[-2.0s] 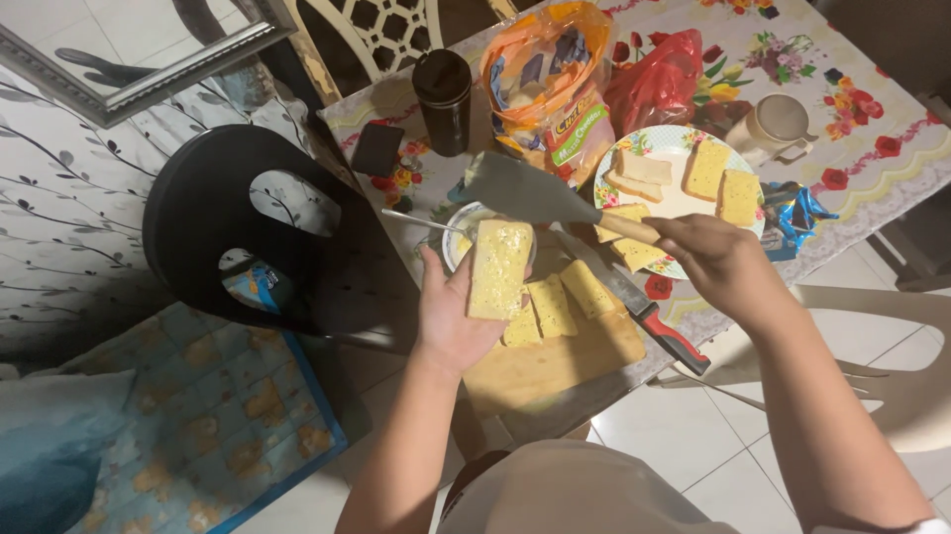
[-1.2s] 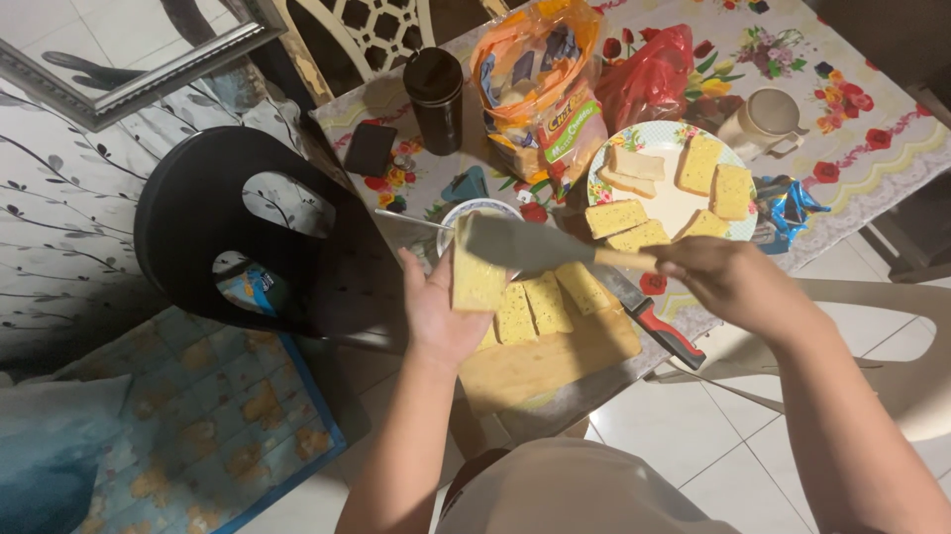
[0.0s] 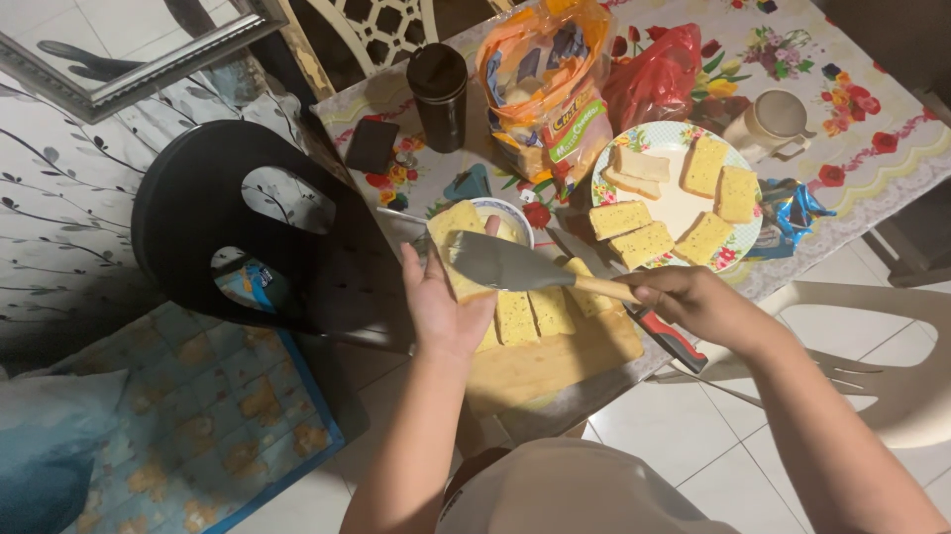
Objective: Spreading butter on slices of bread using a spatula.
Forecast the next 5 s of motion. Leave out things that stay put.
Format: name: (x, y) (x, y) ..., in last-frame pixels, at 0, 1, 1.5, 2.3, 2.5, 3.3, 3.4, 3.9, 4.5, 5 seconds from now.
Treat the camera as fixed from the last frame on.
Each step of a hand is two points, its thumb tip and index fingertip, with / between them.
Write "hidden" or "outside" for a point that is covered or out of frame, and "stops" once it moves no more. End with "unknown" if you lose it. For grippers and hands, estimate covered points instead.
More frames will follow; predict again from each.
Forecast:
gray spatula with wooden handle: (553, 276) (571, 274) (584, 264) (550, 245) (541, 249) (537, 236) (537, 239) (538, 245) (558, 260) (608, 268)
buttered bread slice: (462, 252) (437, 249) (414, 251) (426, 274) (420, 278) (421, 279) (420, 281) (421, 284) (465, 250) (468, 230)
left hand: (404, 243)/(454, 208) (383, 255)/(422, 214) (364, 251)/(406, 219) (382, 274)/(418, 252) (377, 278)/(412, 256) (377, 280)/(412, 257) (377, 280)/(411, 258) (379, 286)/(417, 265) (413, 248)/(447, 227) (414, 230)/(463, 198)
right hand: (638, 296)/(628, 288) (669, 308)/(645, 281) (642, 283)/(634, 265) (599, 240)/(597, 236) (591, 244)/(592, 234) (589, 235)/(592, 235) (577, 233)/(577, 232) (577, 242)/(581, 242) (633, 294)/(626, 267) (692, 299)/(677, 271)

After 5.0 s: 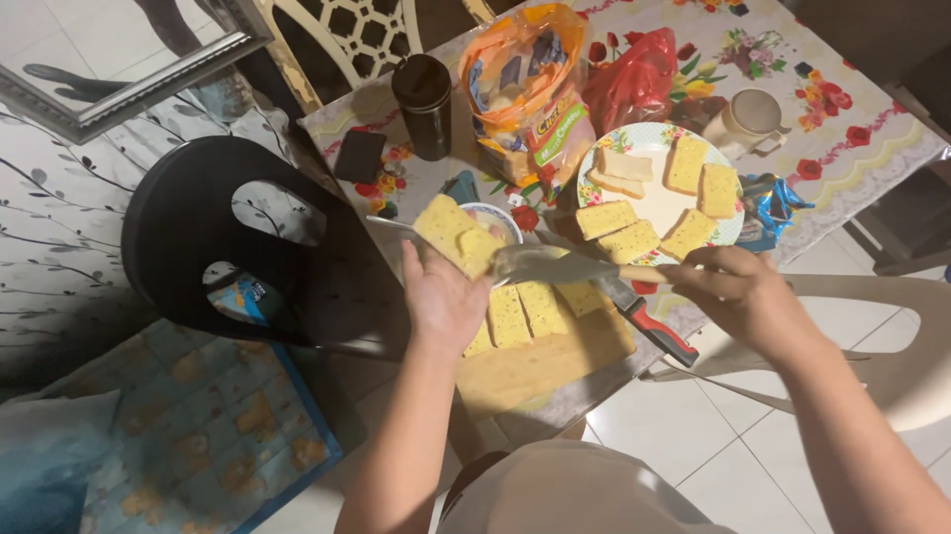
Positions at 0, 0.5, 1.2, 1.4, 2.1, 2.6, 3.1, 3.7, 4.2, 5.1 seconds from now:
gray spatula with wooden handle: (597, 270) (577, 267) (575, 265) (568, 275) (567, 233) (543, 259) (541, 269) (531, 297) (555, 270) (557, 262)
buttered bread slice: (458, 237) (467, 234) (473, 242) (462, 236) (425, 238) (432, 268) (448, 271) (458, 252) (450, 267) (469, 264)
left hand: (404, 240)/(452, 206) (411, 245)/(457, 201) (421, 251)/(466, 207) (411, 252)/(451, 202) (380, 241)/(403, 220) (395, 259)/(402, 228) (404, 262)/(430, 214) (418, 260)/(430, 208) (413, 257)/(436, 208) (421, 257)/(457, 213)
right hand: (681, 297)/(665, 270) (643, 307)/(627, 303) (641, 317)/(635, 281) (634, 321)/(627, 290) (634, 283)/(625, 258) (615, 304)/(607, 276) (618, 313)/(608, 278) (614, 336)/(604, 309) (638, 323)/(631, 289) (647, 317)/(628, 281)

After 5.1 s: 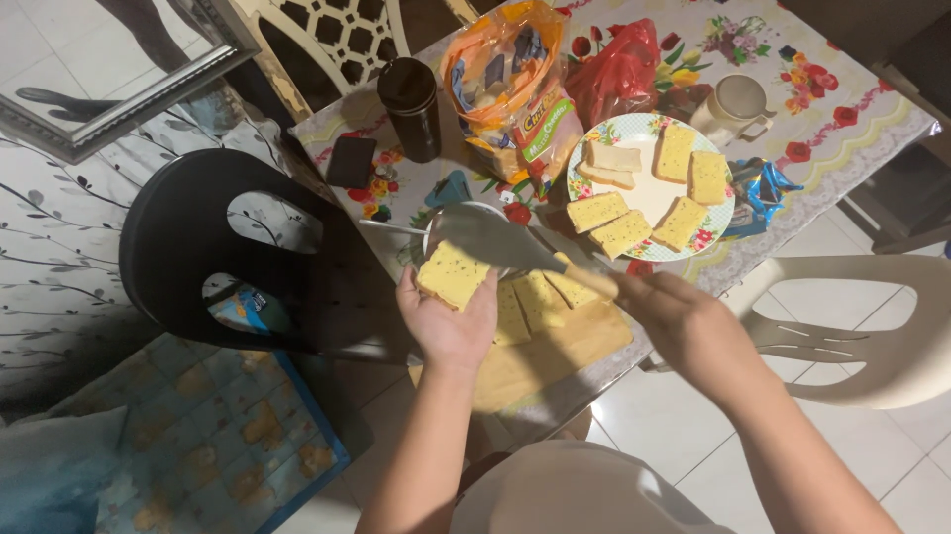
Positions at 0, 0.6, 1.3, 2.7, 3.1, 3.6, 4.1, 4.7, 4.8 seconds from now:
gray spatula with wooden handle: (547, 261) (541, 287) (547, 300) (628, 267) (616, 296) (588, 314) (587, 326) (609, 322) (608, 321)
buttered bread slice: (459, 267) (473, 257) (476, 252) (505, 283) (501, 337) (497, 383) stops
left hand: (411, 262)/(444, 217) (429, 257)/(458, 216) (428, 257)/(457, 218) (459, 270)/(499, 257) (460, 321)/(488, 318) (459, 369)/(480, 361) (451, 364)/(460, 362) (458, 370)/(452, 358) (467, 377)/(451, 359)
right hand: (639, 312)/(618, 277) (628, 341)/(613, 297) (640, 356)/(623, 311) (704, 319)/(696, 295) (684, 330)/(675, 317) (660, 323)/(647, 320) (656, 332)/(646, 327) (679, 335)/(667, 329) (678, 335)/(664, 328)

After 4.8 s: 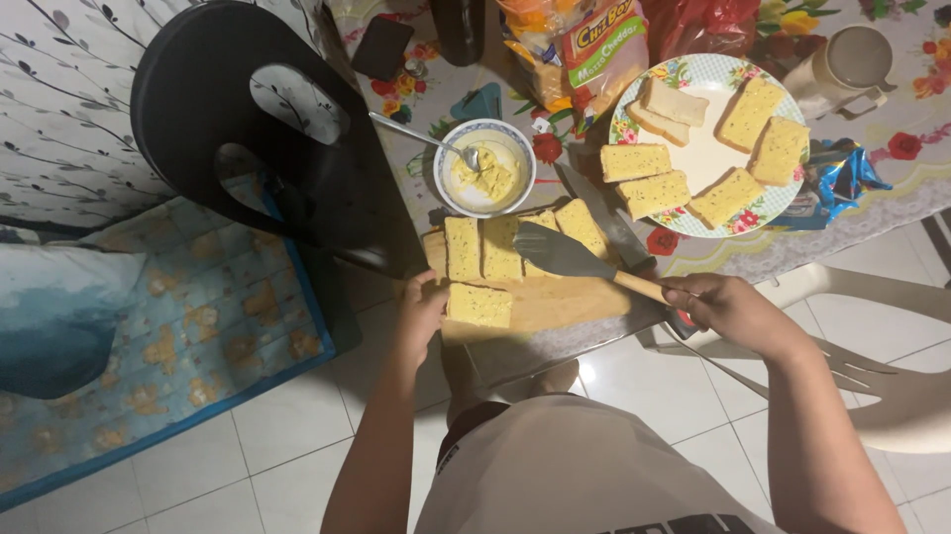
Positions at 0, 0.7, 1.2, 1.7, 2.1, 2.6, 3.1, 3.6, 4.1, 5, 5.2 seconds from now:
gray spatula with wooden handle: (600, 268) (590, 265) (699, 227) (746, 249) (739, 265) (740, 233) (630, 213) (534, 187) (530, 192) (553, 200) (564, 217)
white bread slice: (675, 102) (675, 102) (675, 102) (675, 102) (663, 106) (624, 83) (470, 124) (413, 198) (431, 201) (453, 184) (488, 179)
left hand: (445, 293)/(435, 274) (439, 298)/(425, 272) (568, 194)/(565, 158) (637, 114)/(656, 91) (643, 100)/(653, 86) (652, 95)/(661, 79) (444, 132)/(479, 123) (403, 201)/(412, 184) (422, 202)/(427, 184) (439, 186)/(453, 175) (469, 176)/(490, 171)
right hand: (670, 299)/(659, 290) (661, 291)/(652, 284) (764, 279)/(748, 270) (799, 313)/(779, 313) (790, 328)/(772, 328) (787, 297)/(773, 283) (680, 262)/(672, 259) (581, 210)/(578, 194) (580, 206)/(573, 201) (604, 248)/(601, 224) (617, 268)/(620, 238)

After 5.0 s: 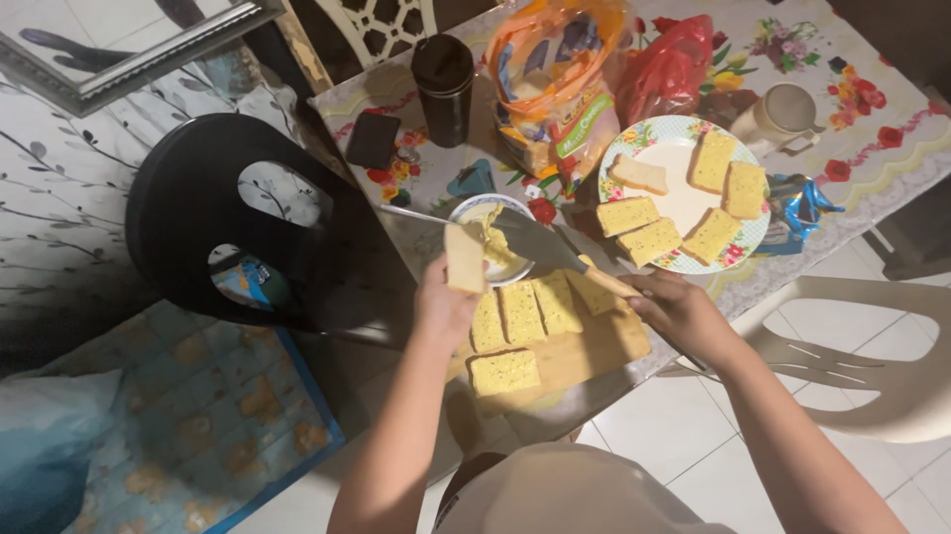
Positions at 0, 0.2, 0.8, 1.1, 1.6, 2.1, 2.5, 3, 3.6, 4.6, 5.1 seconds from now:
gray spatula with wooden handle: (571, 263) (585, 278) (633, 280) (660, 270) (616, 277) (626, 241) (616, 265) (631, 252) (645, 238) (603, 273) (628, 240)
white bread slice: (465, 257) (507, 251) (544, 250) (523, 234) (551, 246) (555, 261) (560, 264) (556, 263) (561, 262) (555, 241) (560, 257)
left hand: (453, 261)/(463, 248) (487, 251)/(506, 244) (513, 246)/(540, 245) (490, 229)/(519, 217) (488, 231)/(548, 214) (511, 242)/(554, 226) (514, 240)/(553, 227) (516, 241)/(553, 233) (515, 240)/(557, 229) (481, 229)/(552, 208) (489, 239)/(560, 228)
right hand: (628, 302)/(620, 280) (644, 319)/(642, 291) (694, 313)/(691, 291) (720, 315)/(718, 287) (679, 319)/(670, 293) (682, 293)/(681, 269) (675, 312)/(662, 290) (689, 303)/(681, 278) (700, 294)/(695, 271) (669, 320)/(661, 294) (688, 290)/(690, 263)

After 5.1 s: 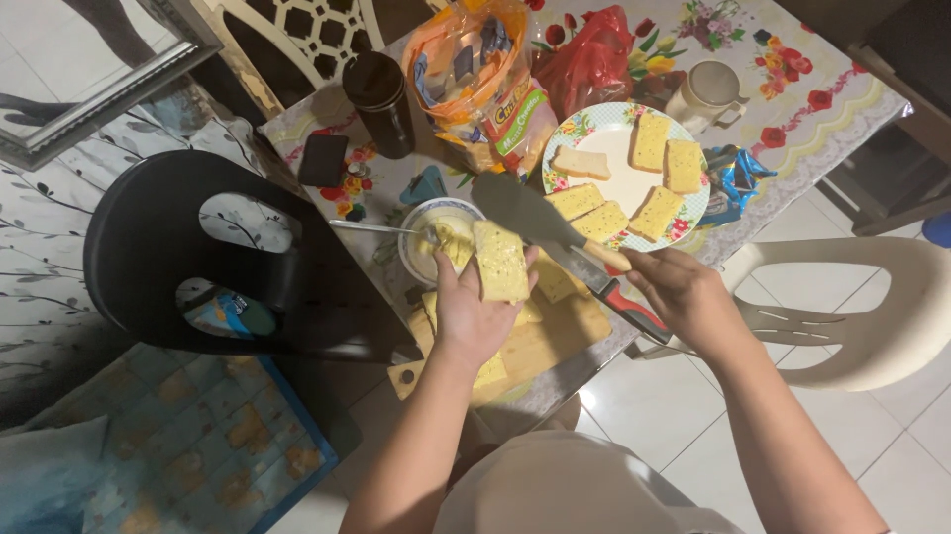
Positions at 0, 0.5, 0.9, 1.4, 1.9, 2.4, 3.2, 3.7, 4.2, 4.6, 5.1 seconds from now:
gray spatula with wooden handle: (568, 236) (564, 235) (550, 277) (569, 248) (580, 223) (572, 277) (590, 258) (589, 279) (618, 272) (582, 270) (601, 274)
white bread slice: (501, 261) (504, 266) (498, 259) (502, 260) (515, 262) (485, 238) (491, 245) (493, 250) (493, 251) (505, 255) (498, 251)
left hand: (436, 252)/(504, 232) (444, 252)/(509, 236) (429, 257)/(495, 233) (438, 252)/(501, 228) (454, 252)/(518, 236) (436, 248)/(476, 216) (436, 252)/(483, 224) (444, 246)/(488, 219) (440, 248)/(485, 223) (461, 253)/(500, 227) (448, 246)/(490, 218)
right hand: (629, 278)/(629, 251) (623, 280)/(620, 251) (618, 315)/(610, 284) (634, 293)/(629, 268) (639, 274)/(636, 249) (633, 325)/(623, 299) (643, 307)/(637, 283) (644, 317)/(632, 300) (674, 315)/(665, 296) (630, 317)/(613, 301) (653, 316)/(641, 298)

